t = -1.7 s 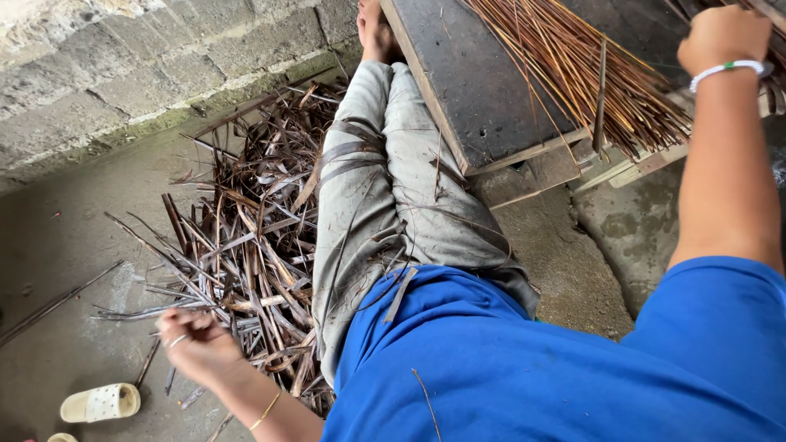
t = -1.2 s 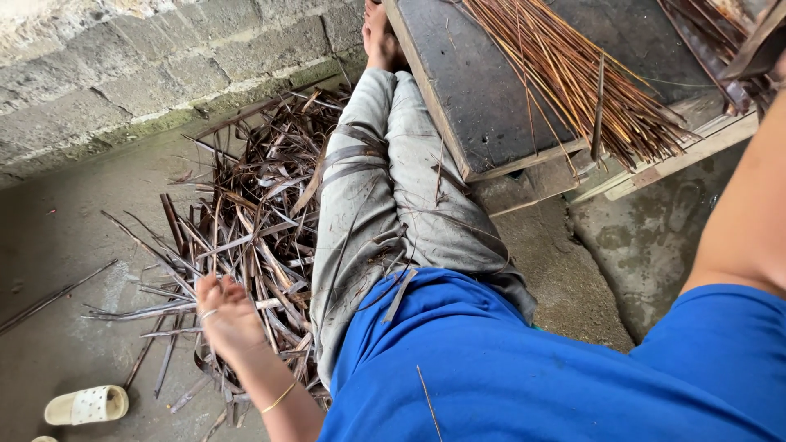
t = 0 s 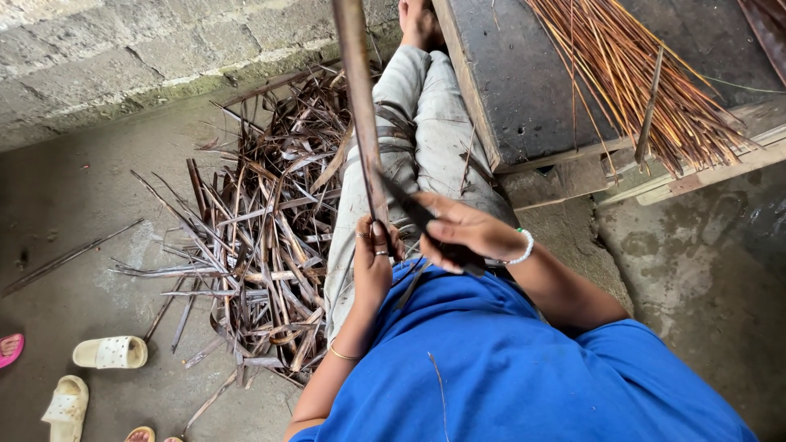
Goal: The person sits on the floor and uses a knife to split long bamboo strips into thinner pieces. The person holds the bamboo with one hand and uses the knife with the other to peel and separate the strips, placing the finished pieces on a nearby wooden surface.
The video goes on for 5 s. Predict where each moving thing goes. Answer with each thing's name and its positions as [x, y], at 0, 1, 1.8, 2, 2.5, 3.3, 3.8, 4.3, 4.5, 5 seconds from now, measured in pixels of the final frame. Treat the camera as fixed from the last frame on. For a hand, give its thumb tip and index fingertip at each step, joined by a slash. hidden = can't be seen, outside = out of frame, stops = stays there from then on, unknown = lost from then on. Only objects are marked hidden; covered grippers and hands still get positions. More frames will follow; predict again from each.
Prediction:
dark-bladed knife: [424, 219] [412, 259] [413, 257] [402, 251] [403, 259] [409, 253] [410, 222] [439, 211] [414, 217] [411, 210]
long brown bamboo strip: [362, 117] [472, 112] [462, 119] [545, 130] [469, 103] [406, 109] [434, 104] [451, 108] [451, 122] [438, 118]
left hand: [377, 229]/[387, 221] [389, 249]/[384, 261] [387, 246]/[400, 251] [373, 242]/[383, 228] [382, 249]/[386, 262] [379, 252]/[396, 251] [370, 241]/[375, 232] [346, 256]/[353, 244] [329, 263]/[337, 252] [327, 265]/[334, 255]
right hand: [433, 225]/[407, 199] [421, 257]/[392, 238] [419, 255]/[391, 237] [411, 253]/[385, 233] [412, 260]/[382, 241] [422, 253]/[389, 237] [416, 223]/[394, 195] [434, 204]/[414, 176] [426, 236]/[398, 194] [422, 216]/[397, 184]

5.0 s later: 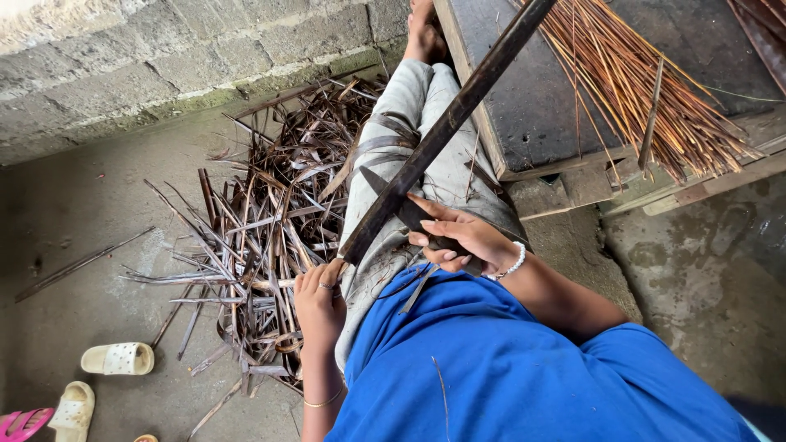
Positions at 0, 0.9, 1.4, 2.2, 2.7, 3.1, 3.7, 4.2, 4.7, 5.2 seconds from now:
dark-bladed knife: [418, 219] [426, 197] [405, 231] [461, 176] [552, 117] [514, 131] [420, 215] [487, 147] [411, 241] [396, 255]
long brown bamboo strip: [445, 129] [426, 151] [407, 145] [396, 196] [273, 248] [221, 253] [470, 162] [389, 196] [352, 182] [449, 125]
left hand: [334, 273]/[342, 263] [315, 278]/[288, 234] [389, 252]/[384, 256] [339, 285]/[336, 289] [230, 324]/[199, 307] [228, 307]/[226, 302] [382, 266]/[389, 247] [354, 273]/[359, 268] [367, 245]/[371, 227] [378, 253]/[380, 235]
right hand: [429, 224]/[405, 193] [438, 216]/[413, 188] [415, 242]/[393, 215] [463, 180]/[453, 168] [554, 128]/[549, 123] [513, 152]/[511, 139] [435, 222]/[410, 191] [494, 168]/[478, 127] [418, 255]/[395, 209] [400, 259]/[379, 223]

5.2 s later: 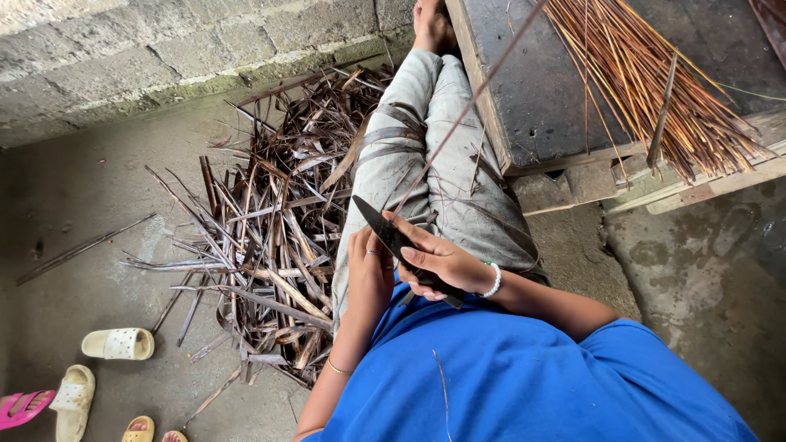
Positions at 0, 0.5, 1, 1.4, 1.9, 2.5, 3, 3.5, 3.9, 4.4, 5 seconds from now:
dark-bladed knife: [403, 248] [405, 250] [407, 272] [404, 255] [433, 208] [436, 216] [444, 204] [471, 175] [491, 161] [513, 143] [545, 127]
long brown bamboo strip: [461, 117] [460, 119] [438, 126] [426, 155] [447, 130] [448, 135] [451, 134] [462, 140] [464, 144] [454, 157] [428, 179]
left hand: [383, 245]/[387, 227] [384, 246]/[385, 229] [378, 265]/[380, 282] [376, 249]/[379, 248] [377, 255]/[390, 251] [370, 261]/[385, 255] [363, 268]/[377, 266] [343, 281]/[355, 275] [324, 291]/[336, 279] [282, 307]/[299, 287] [250, 320]/[260, 303]
right hand: [407, 252]/[386, 215] [406, 253]/[386, 219] [408, 270]/[378, 247] [407, 256]/[381, 225] [436, 212]/[418, 178] [439, 221]/[418, 180] [449, 207]/[429, 167] [478, 182]/[464, 141] [495, 167]/[485, 123] [520, 155]/[514, 107] [551, 141]/[549, 99]

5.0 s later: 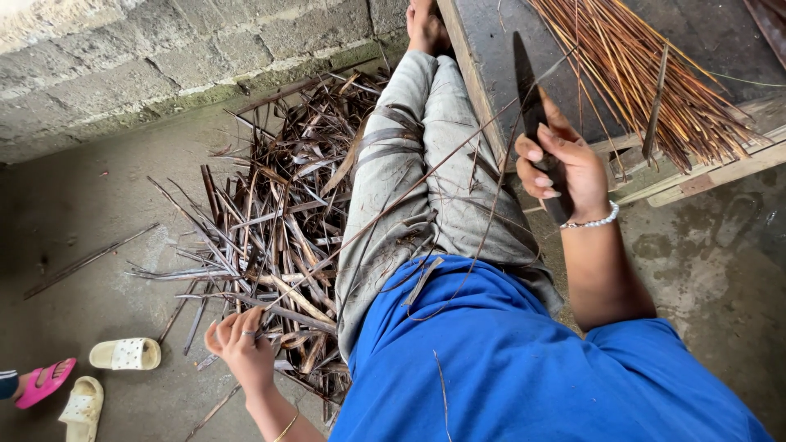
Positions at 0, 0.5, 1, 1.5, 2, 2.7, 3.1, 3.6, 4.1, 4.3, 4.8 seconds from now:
dark-bladed knife: [537, 123] [618, 103] [402, 254] [400, 255] [421, 230] [415, 256] [429, 225] [429, 237] [454, 196] [464, 181] [459, 200]
long brown bamboo strip: [424, 178] [133, 186] [383, 174] [422, 131] [438, 133] [418, 127] [427, 132] [428, 131] [452, 135] [455, 141] [454, 143]
left hand: [253, 324]/[262, 307] [223, 313]/[221, 302] [372, 253]/[378, 254] [378, 256]/[384, 255] [380, 254]/[392, 253] [367, 263]/[381, 271] [370, 266]/[383, 281] [374, 265]/[384, 266] [368, 269]/[376, 262] stops
right hand: [543, 136]/[540, 94] [614, 121]/[626, 80] [413, 266]/[388, 214] [405, 263]/[378, 224] [424, 232]/[401, 194] [417, 260]/[384, 227] [434, 232]/[407, 193] [431, 241]/[401, 204] [458, 202]/[438, 157] [470, 187]/[454, 143] [464, 201]/[442, 155]

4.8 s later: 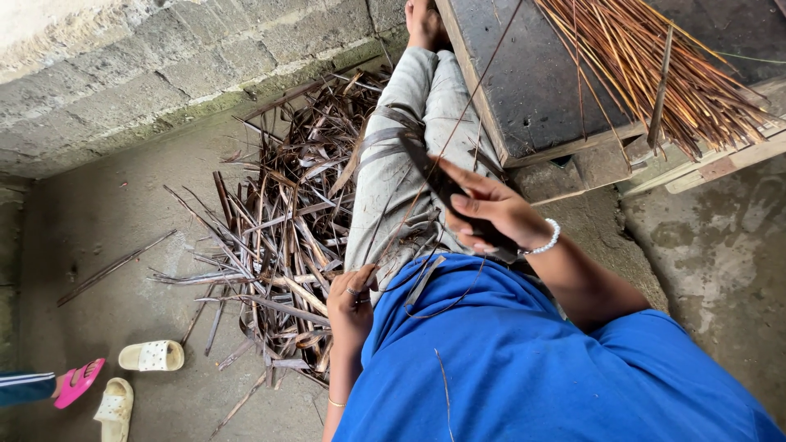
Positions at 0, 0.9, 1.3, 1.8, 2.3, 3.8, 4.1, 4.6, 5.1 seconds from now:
dark-bladed knife: [454, 199] [529, 127] [593, 105] [566, 107] [491, 183] [419, 253] [430, 224] [479, 163] [560, 122]
long brown bamboo strip: [448, 141] [439, 172] [434, 186] [464, 188] [440, 135] [432, 139] [435, 146] [433, 176] [409, 207]
left hand: [368, 273]/[375, 267] [302, 307]/[313, 287] [282, 323]/[289, 301] [374, 293]/[381, 284] [379, 253]/[389, 250] [373, 270]/[388, 281] [367, 272]/[377, 280] [360, 287]/[369, 291] [333, 303]/[338, 293]
right hand: [460, 200]/[436, 155] [533, 142]/[526, 88] [593, 114]/[605, 60] [572, 130]/[579, 74] [496, 193]/[476, 129] [421, 256]/[388, 223] [433, 230]/[404, 194] [486, 167]/[470, 124] [558, 133]/[564, 74]

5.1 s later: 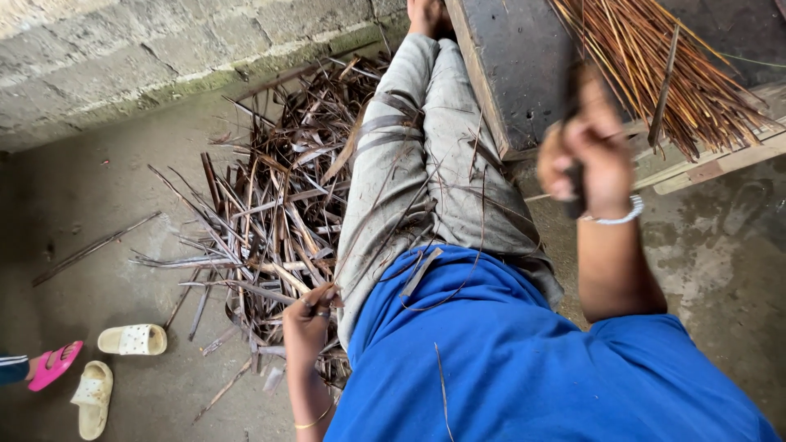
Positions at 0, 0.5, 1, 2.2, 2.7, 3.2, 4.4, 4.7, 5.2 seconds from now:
dark-bladed knife: [572, 123] [410, 249] [432, 212] [482, 163] [484, 174] [449, 178] [442, 229] [444, 222] [433, 233]
long brown bamboo strip: [411, 203] [415, 160] [416, 167] [415, 195] [412, 209] [413, 192] [386, 256] [380, 250] [398, 237]
left hand: [332, 298]/[337, 288] [352, 275]/[359, 271] [349, 279]/[355, 272] [331, 297]/[341, 281] [313, 298]/[320, 283] [326, 295]/[330, 279] [290, 289]/[291, 290] [336, 288]/[335, 284] [381, 275]/[381, 252]
right hand: [570, 134]/[579, 74] [411, 250]/[386, 217] [434, 213]/[413, 176] [483, 166]/[471, 123] [488, 179]/[470, 129] [462, 194]/[441, 150] [445, 231]/[413, 203] [446, 226]/[416, 191] [436, 235]/[407, 216]

